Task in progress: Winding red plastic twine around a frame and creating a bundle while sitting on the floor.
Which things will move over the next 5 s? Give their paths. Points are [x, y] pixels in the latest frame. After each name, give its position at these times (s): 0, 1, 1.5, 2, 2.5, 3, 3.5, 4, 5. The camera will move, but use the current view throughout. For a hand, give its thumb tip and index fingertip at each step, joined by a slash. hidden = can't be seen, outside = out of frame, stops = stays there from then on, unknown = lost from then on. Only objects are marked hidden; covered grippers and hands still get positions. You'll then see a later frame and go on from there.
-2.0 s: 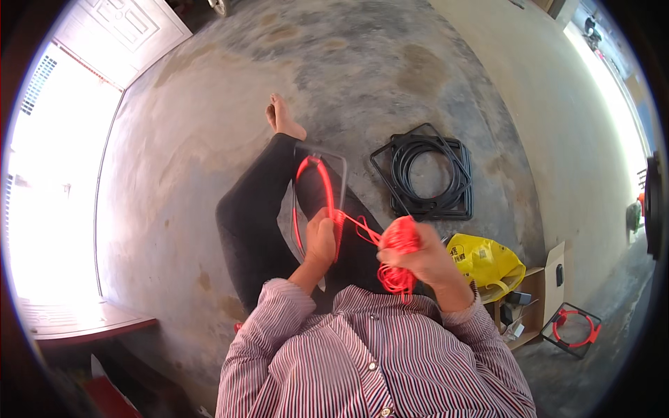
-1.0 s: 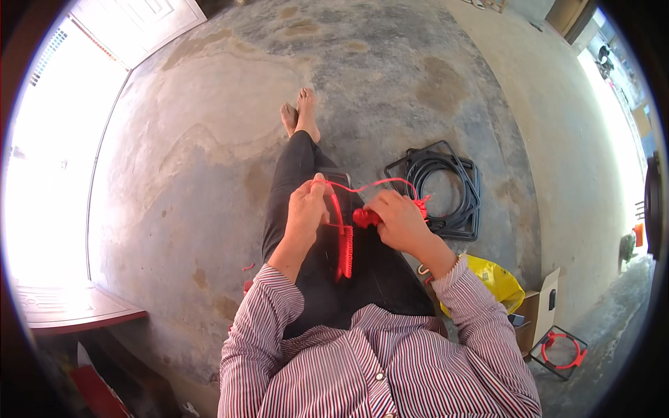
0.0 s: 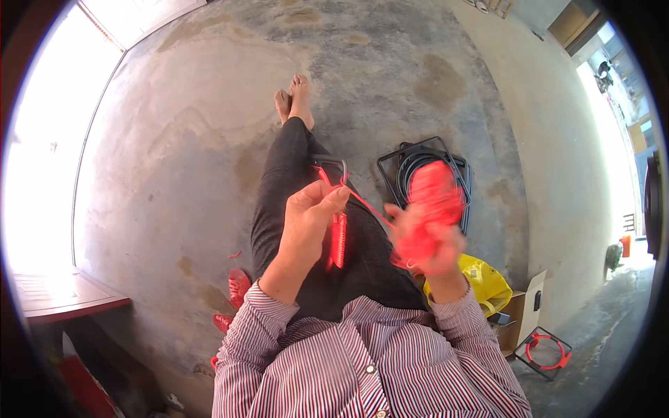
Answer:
red plastic twine bundle: [431, 209] [459, 247] [329, 217] [349, 190] [510, 241] [359, 203] [382, 322] [355, 201] [323, 175]
black metal frame with red-wrapped ring: [334, 217] [335, 219] [334, 231] [334, 231] [328, 215] [316, 201] [311, 202] [299, 203] [295, 202]
left hand: [340, 186]/[337, 203] [342, 234]/[331, 210] [330, 208]/[330, 187] [329, 200]/[327, 183] [332, 212]/[321, 183] [325, 201]/[315, 173] [318, 199]/[308, 173] [298, 163]/[299, 160] [308, 172]/[306, 172]
right hand: [441, 224]/[423, 214] [467, 252]/[457, 241] [400, 209]/[377, 201] [361, 201]/[369, 173] [530, 211]/[514, 197] [346, 192]/[345, 182] [356, 352]/[353, 328] [370, 202]/[361, 185] [326, 192]/[325, 163]

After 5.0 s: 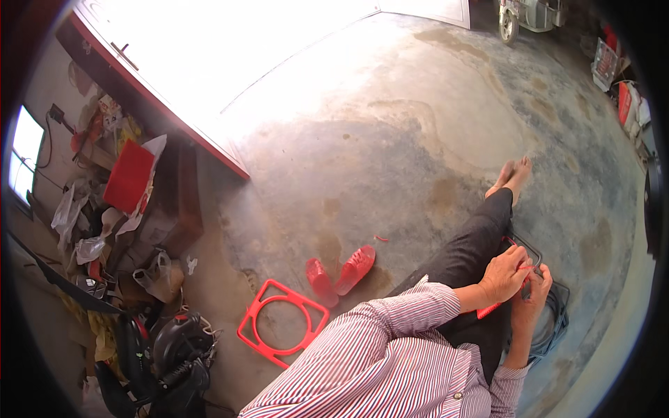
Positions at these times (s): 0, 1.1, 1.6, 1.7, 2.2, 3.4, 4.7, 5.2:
red plastic twine bundle: [526, 274] [502, 308] [489, 347] [494, 347] [486, 311] [533, 378] [503, 278] [493, 240]
black metal frame with red-wrapped ring: [509, 280] [481, 276] [475, 276] [477, 277] [483, 267] [473, 270] [474, 261] [476, 261]
left hand: [524, 265]/[521, 263] [485, 266]/[489, 249] [481, 271]/[485, 260] [483, 269]/[486, 260] [479, 318]/[500, 299] [479, 269]/[482, 249] [492, 230]/[490, 233] [492, 228]/[491, 232]
right hand: [513, 285]/[531, 266] [511, 305]/[514, 297] [483, 343]/[486, 343] [494, 339]/[495, 339] [495, 309]/[478, 292] [567, 383]/[566, 364] [499, 285]/[503, 261] [485, 260]/[505, 244]

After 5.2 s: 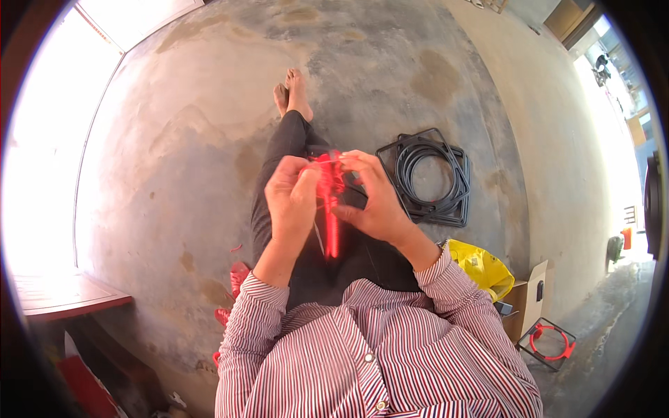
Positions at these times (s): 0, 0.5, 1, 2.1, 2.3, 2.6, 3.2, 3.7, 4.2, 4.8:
red plastic twine bundle: [327, 176] [535, 226] [377, 207] [298, 161] [273, 130] [330, 156] [445, 257] [406, 248] [363, 201] [365, 216]
black metal frame with red-wrapped ring: [330, 211] [329, 204] [330, 199] [312, 188] [312, 188] [312, 188] [313, 183] [312, 179] [312, 181] [297, 176]
left hand: [313, 166]/[317, 170] [336, 174]/[338, 175] [329, 185]/[321, 166] [306, 163]/[298, 145] [292, 147]/[304, 130] [312, 164]/[309, 128] [321, 178]/[309, 154] [322, 177]/[306, 153] [320, 176]/[306, 154] [313, 181]/[312, 142]
right hand: [339, 200]/[345, 164] [564, 212]/[548, 215] [368, 207]/[368, 205] [364, 176]/[342, 178] [342, 162]/[337, 143] [343, 165]/[347, 145] [464, 272]/[469, 248] [397, 279]/[397, 252] [342, 194]/[348, 180] [375, 241]/[347, 204]

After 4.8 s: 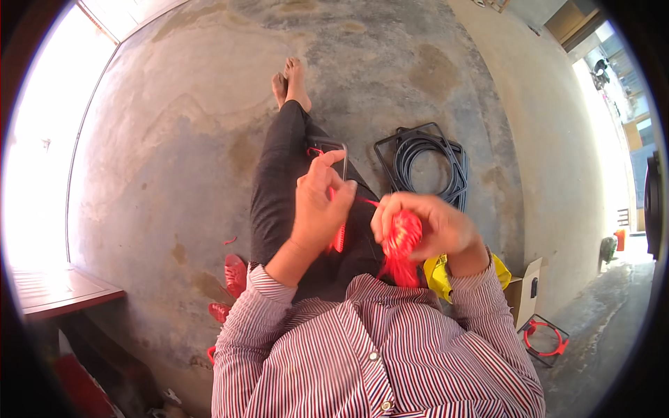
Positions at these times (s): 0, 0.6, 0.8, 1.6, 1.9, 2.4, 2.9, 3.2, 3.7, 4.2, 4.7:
red plastic twine bundle: [402, 242] [347, 162] [331, 167] [426, 189] [489, 250] [459, 222] [361, 162] [289, 149] [386, 150] [398, 181] [359, 170]
black metal frame with red-wrapped ring: [333, 199] [331, 198] [324, 197] [329, 193] [330, 190] [324, 177] [311, 196] [311, 196] [307, 168] [301, 158] [283, 153]
left hand: [341, 197]/[340, 158] [321, 152]/[326, 162] [309, 151]/[312, 158] [308, 164]/[320, 169] [328, 169]/[333, 167] [353, 191]/[343, 174] [347, 171]/[351, 144] [316, 152]/[325, 139] [308, 153]/[301, 135] [327, 152]/[311, 127] [321, 143]/[303, 122]
right hand: [410, 264]/[386, 231] [351, 172]/[342, 160] [333, 178]/[326, 159] [465, 157]/[436, 133] [506, 219]/[483, 233] [478, 195]/[461, 188] [395, 181]/[361, 182] [344, 166]/[346, 144] [424, 155]/[418, 140] [394, 156]/[391, 144] [341, 157]/[345, 146]

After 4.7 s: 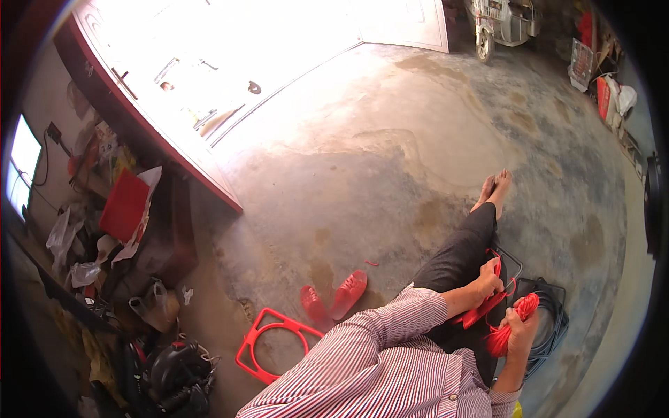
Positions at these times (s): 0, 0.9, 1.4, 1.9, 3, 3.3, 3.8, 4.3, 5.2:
red plastic twine bundle: [512, 325] [470, 301] [399, 309] [401, 297] [392, 298] [391, 288] [386, 274] [413, 271] [430, 260]
black metal frame with red-wrapped ring: [493, 289] [499, 286] [425, 262] [423, 240] [411, 263] [413, 254] [411, 257] [438, 248] [450, 230]
stack of black metal frames and rings: [538, 322] [538, 322] [526, 318] [526, 305] [505, 331] [508, 323] [510, 323] [512, 327] [550, 320]
left hand: [502, 287]/[498, 259] [465, 272]/[482, 264] [400, 280]/[410, 276] [398, 264]/[409, 258] [384, 272]/[394, 270] [386, 259]/[396, 256] [402, 251]/[408, 248] [457, 244]/[462, 244] [484, 210]/[489, 209]
right hand: [510, 309]/[517, 304] [471, 301]/[490, 274] [506, 315]/[516, 314] [502, 317]/[508, 319] [480, 350]/[495, 339] [482, 344]/[492, 342] [480, 340]/[487, 338] [478, 342]/[486, 341] [524, 287]/[543, 253]

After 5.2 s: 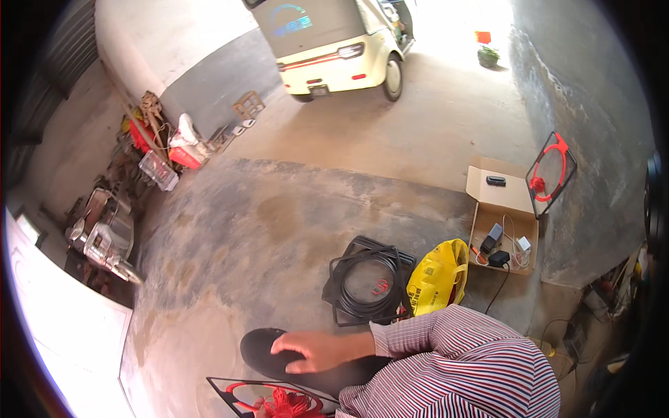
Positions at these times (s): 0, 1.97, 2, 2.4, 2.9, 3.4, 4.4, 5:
red plastic twine bundle: [291, 404] [293, 356] [291, 359] [281, 364] [269, 334] [248, 351] [344, 231] [227, 345]
black metal frame with red-wrapped ring: [267, 400] [285, 365] [285, 364] [289, 362] [281, 360] [265, 360] [266, 353] [257, 353]
left hand: [259, 372]/[260, 366] [278, 362]/[272, 353] [280, 362]/[275, 352] [281, 360]/[275, 354] [255, 348]/[263, 352] [248, 352]/[250, 357] [261, 345]/[264, 346] [228, 350]/[216, 339]
right hand: [291, 370]/[276, 352] [285, 365]/[287, 364] [283, 366]/[286, 365] [280, 372]/[281, 371] [278, 339]/[270, 335] [272, 358]/[255, 348] [337, 206]/[327, 213] [260, 314]/[257, 319]

